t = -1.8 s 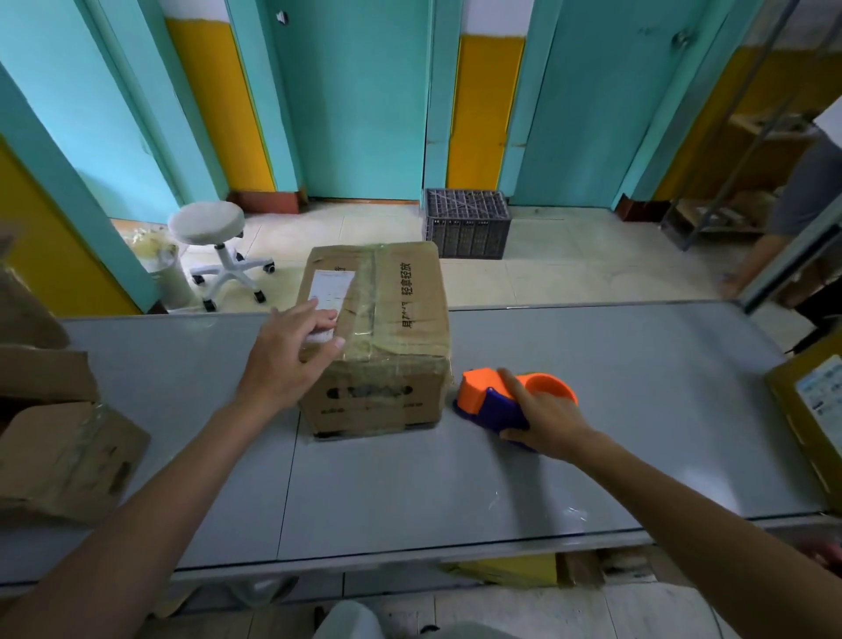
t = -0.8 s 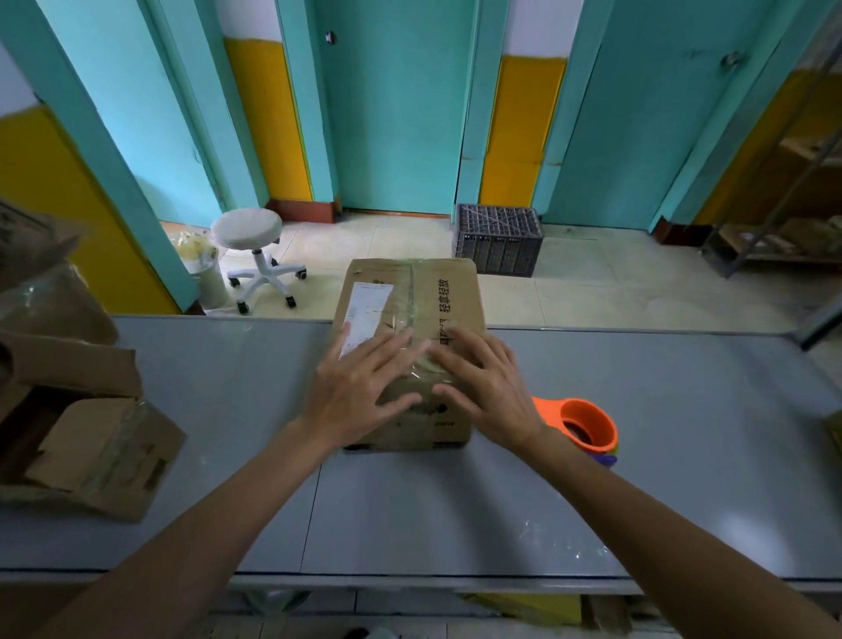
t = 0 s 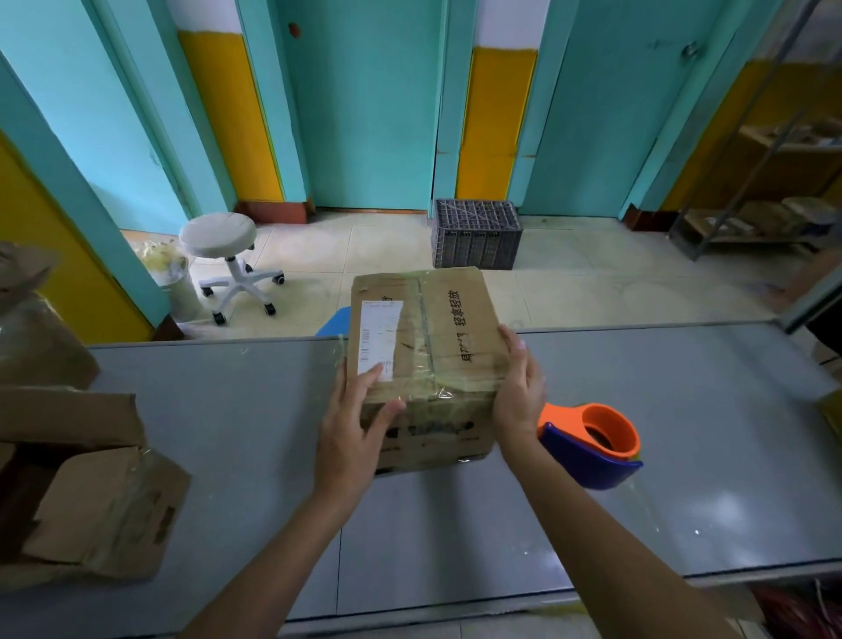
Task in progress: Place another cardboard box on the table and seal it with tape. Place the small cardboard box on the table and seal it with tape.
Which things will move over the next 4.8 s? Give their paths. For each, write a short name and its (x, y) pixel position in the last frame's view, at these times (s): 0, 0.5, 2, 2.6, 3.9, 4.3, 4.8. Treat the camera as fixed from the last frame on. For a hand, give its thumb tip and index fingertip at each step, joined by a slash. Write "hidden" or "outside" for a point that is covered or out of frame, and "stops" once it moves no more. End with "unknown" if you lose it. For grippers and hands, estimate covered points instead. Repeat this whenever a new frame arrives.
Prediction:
large taped cardboard box: (424, 366) (412, 373) outside outside hidden hidden hidden
small cardboard box with white label: (86, 490) (86, 490) (86, 490) (86, 490) (86, 490) (121, 488) (260, 424)
left hand: (410, 396)/(386, 361) (368, 411)/(325, 357) outside outside outside (22, 510)/outside (226, 421)/(224, 400)
right hand: (520, 339)/(497, 325) (463, 320)/(481, 302) outside outside (128, 425)/(132, 376) (122, 442)/(93, 396) (243, 425)/(264, 401)

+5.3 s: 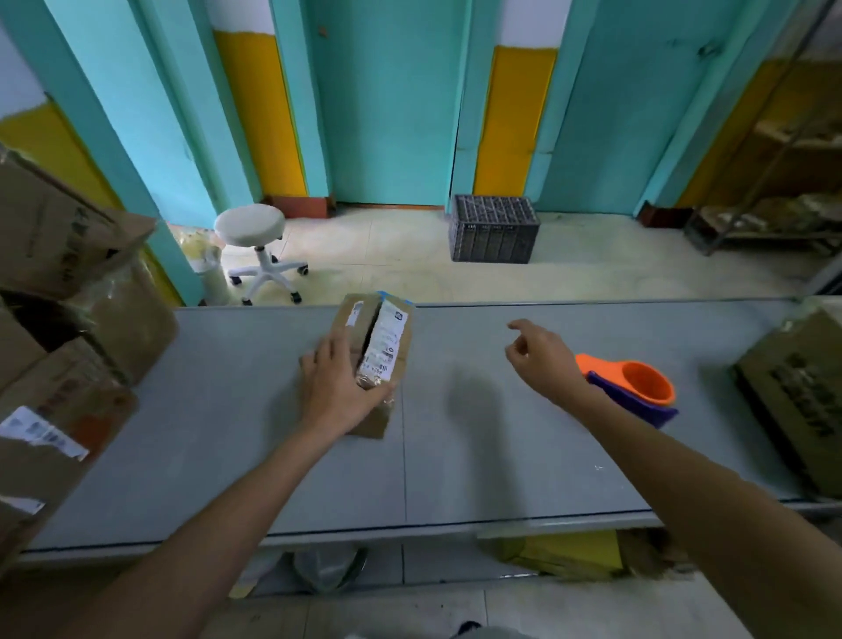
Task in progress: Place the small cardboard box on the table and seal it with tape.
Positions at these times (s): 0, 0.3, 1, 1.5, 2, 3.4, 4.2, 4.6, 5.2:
orange and blue tape dispenser: (624, 389) (604, 392) (605, 389) (493, 302) (448, 291) (435, 296) (452, 276) (449, 326) (454, 310)
small cardboard box with white label: (370, 361) (495, 381) (498, 387) (461, 400) (431, 390) stops
left hand: (389, 382)/(348, 331) (497, 413)/(468, 341) (496, 418)/(479, 341) (451, 438)/(431, 335) (354, 296)/(369, 284) (298, 332)/(308, 340) (328, 363)/(295, 350) (389, 405)/(306, 371) (384, 404)/(311, 378)
right hand: (509, 345)/(508, 324) (596, 388)/(619, 351) (603, 412)/(600, 351) (493, 315)/(482, 280) (453, 301)/(424, 268) (454, 293)/(417, 290) (466, 263)/(435, 274) (446, 315)/(432, 324) (463, 291)/(437, 308)

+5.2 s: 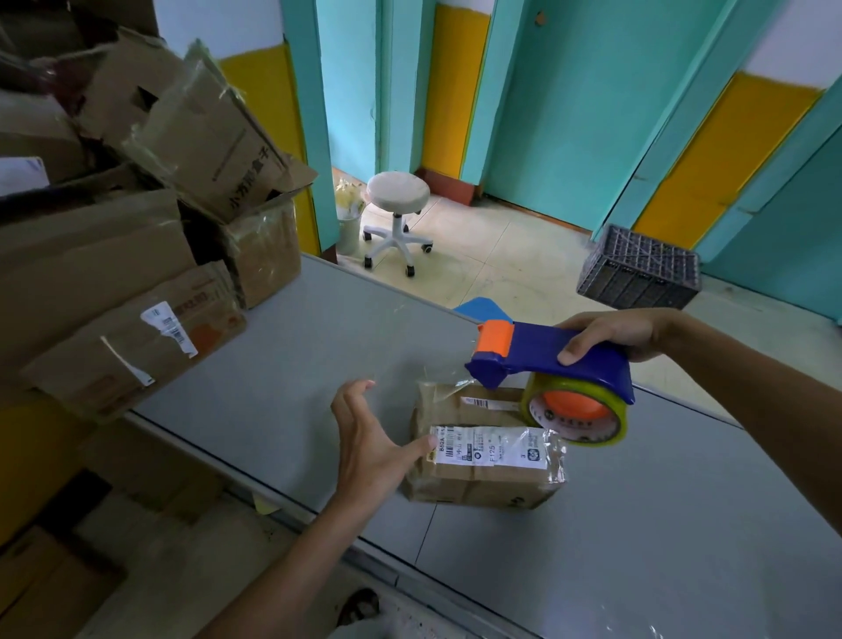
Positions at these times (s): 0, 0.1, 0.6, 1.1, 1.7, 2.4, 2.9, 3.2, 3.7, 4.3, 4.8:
orange and blue tape dispenser: (553, 375) (561, 375) (561, 409) (548, 413) (539, 414) (543, 416) (553, 420) (583, 434) (569, 442) (554, 461) (535, 469)
small cardboard box with white label: (485, 447) (482, 447) (485, 451) (478, 457) (478, 457) (479, 456) (463, 447) (477, 448) (472, 447) (445, 473) (433, 498)
left hand: (437, 438)/(379, 381) (432, 435)/(380, 380) (438, 441)/(381, 395) (405, 429)/(378, 431) (411, 470)/(399, 478) (466, 482)/(457, 371) (435, 471)/(453, 371) (445, 471)/(467, 370) (517, 457)/(506, 453) (584, 607)/(611, 513) (450, 559)/(468, 476)
right hand: (572, 371)/(534, 365) (580, 372)/(541, 364) (565, 413)/(540, 402) (551, 425)/(522, 405) (531, 421)/(514, 405) (537, 425)/(522, 409) (550, 428)/(530, 410) (594, 439)/(564, 424) (567, 439)/(547, 426) (554, 472)/(530, 443) (546, 472)/(508, 450)

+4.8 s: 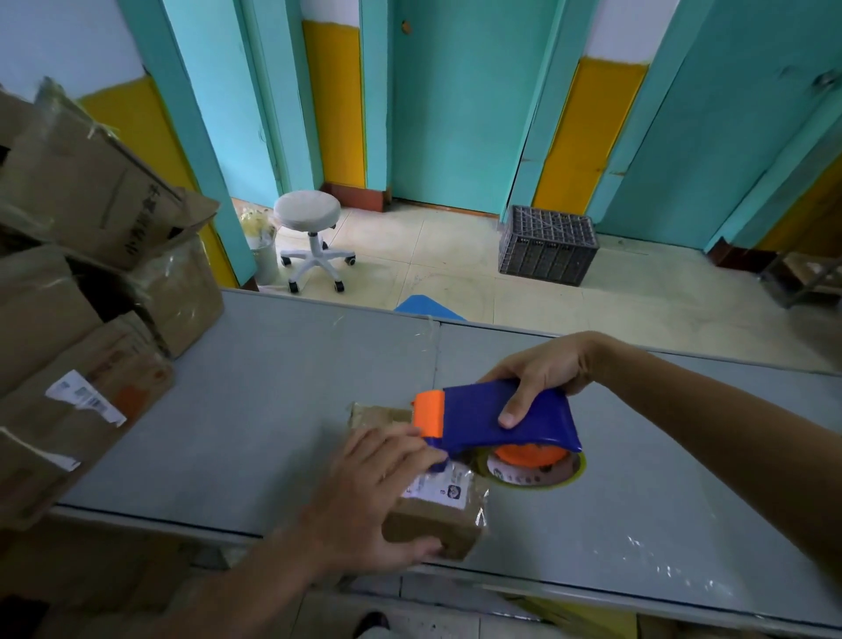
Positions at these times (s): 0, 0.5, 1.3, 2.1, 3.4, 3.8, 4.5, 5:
orange and blue tape dispenser: (500, 428) (489, 406) (538, 419) (541, 446) (527, 379) (484, 361) (450, 417) (499, 411)
small cardboard box with white label: (416, 485) (408, 447) (412, 438) (429, 434) (423, 383) (399, 377) stops
left hand: (445, 535)/(442, 454) (432, 476)/(418, 363) (419, 480)/(418, 376) (424, 480)/(417, 378) (438, 361)/(421, 326) (402, 343)/(414, 354) (380, 384)/(381, 401) (356, 357)/(355, 376)
right hand: (509, 426)/(472, 421) (505, 415)/(467, 401) (561, 430)/(509, 418) (552, 456)/(519, 444) (537, 397)/(500, 367) (496, 380)/(459, 350) (457, 439)/(426, 406) (516, 439)/(476, 399)

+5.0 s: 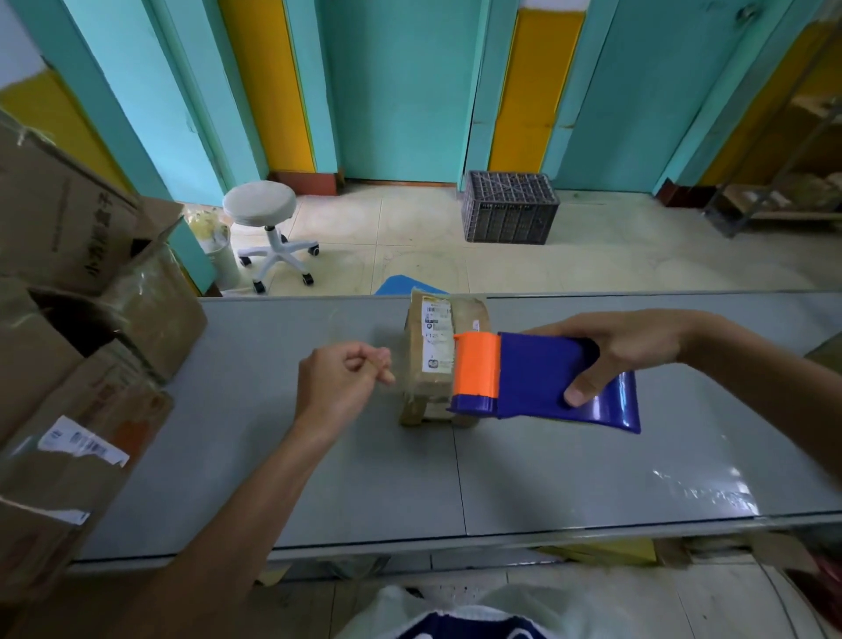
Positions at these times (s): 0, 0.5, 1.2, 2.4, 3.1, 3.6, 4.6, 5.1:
orange and blue tape dispenser: (545, 378) (569, 388) (552, 392) (561, 401) (579, 332) (551, 351) (493, 276) (486, 305)
small cardboard box with white label: (443, 358) (443, 358) (451, 355) (465, 350) (458, 355) (444, 345) (435, 343) (429, 345)
left hand: (378, 348)/(384, 368) (389, 359)/(391, 381) (444, 350)/(450, 312) (460, 366)/(461, 332) (490, 388)/(509, 351) (499, 387)/(484, 361) (409, 389)/(407, 362) (422, 403)/(410, 340)
right hand: (574, 403)/(514, 370) (580, 409)/(533, 382) (558, 408)/(519, 385) (569, 419)/(525, 393) (566, 344)/(546, 294) (538, 361)/(533, 306) (468, 306)/(492, 244) (465, 320)/(504, 267)

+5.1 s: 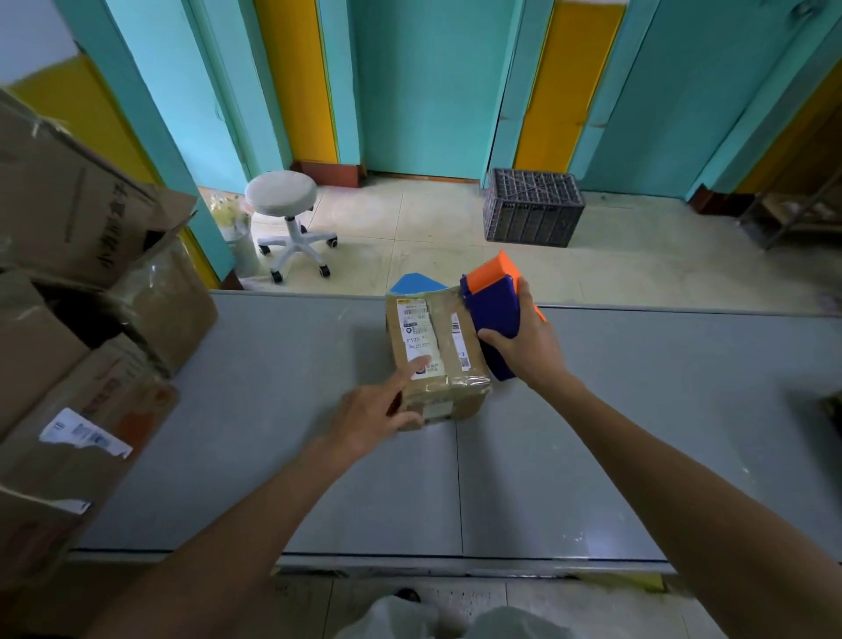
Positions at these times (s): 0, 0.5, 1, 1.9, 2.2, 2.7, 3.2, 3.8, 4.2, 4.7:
orange and blue tape dispenser: (500, 314) (536, 340) (565, 323) (536, 384) (503, 383) (474, 372) (532, 383) (556, 381) (543, 394) (547, 389)
small cardboard box with white label: (437, 354) (438, 361) (422, 389) (427, 359) (424, 358) (424, 358) (424, 358) (424, 358) (424, 358) (432, 352)
left hand: (426, 412)/(418, 347) (406, 408)/(414, 344) (404, 362)/(401, 333) (422, 419)/(432, 357) (412, 343)/(429, 343) (399, 356)/(405, 362) (335, 375)/(337, 383) (370, 379)/(374, 391) (367, 374)/(370, 382) (419, 360)/(421, 325)
right hand: (477, 329)/(522, 275) (518, 349)/(540, 299) (554, 336)/(560, 279) (544, 405)/(505, 354) (512, 405)/(473, 358) (488, 395)/(453, 356) (542, 404)/(494, 365) (564, 408)/(517, 373) (554, 414)/(507, 383) (558, 405)/(509, 375)

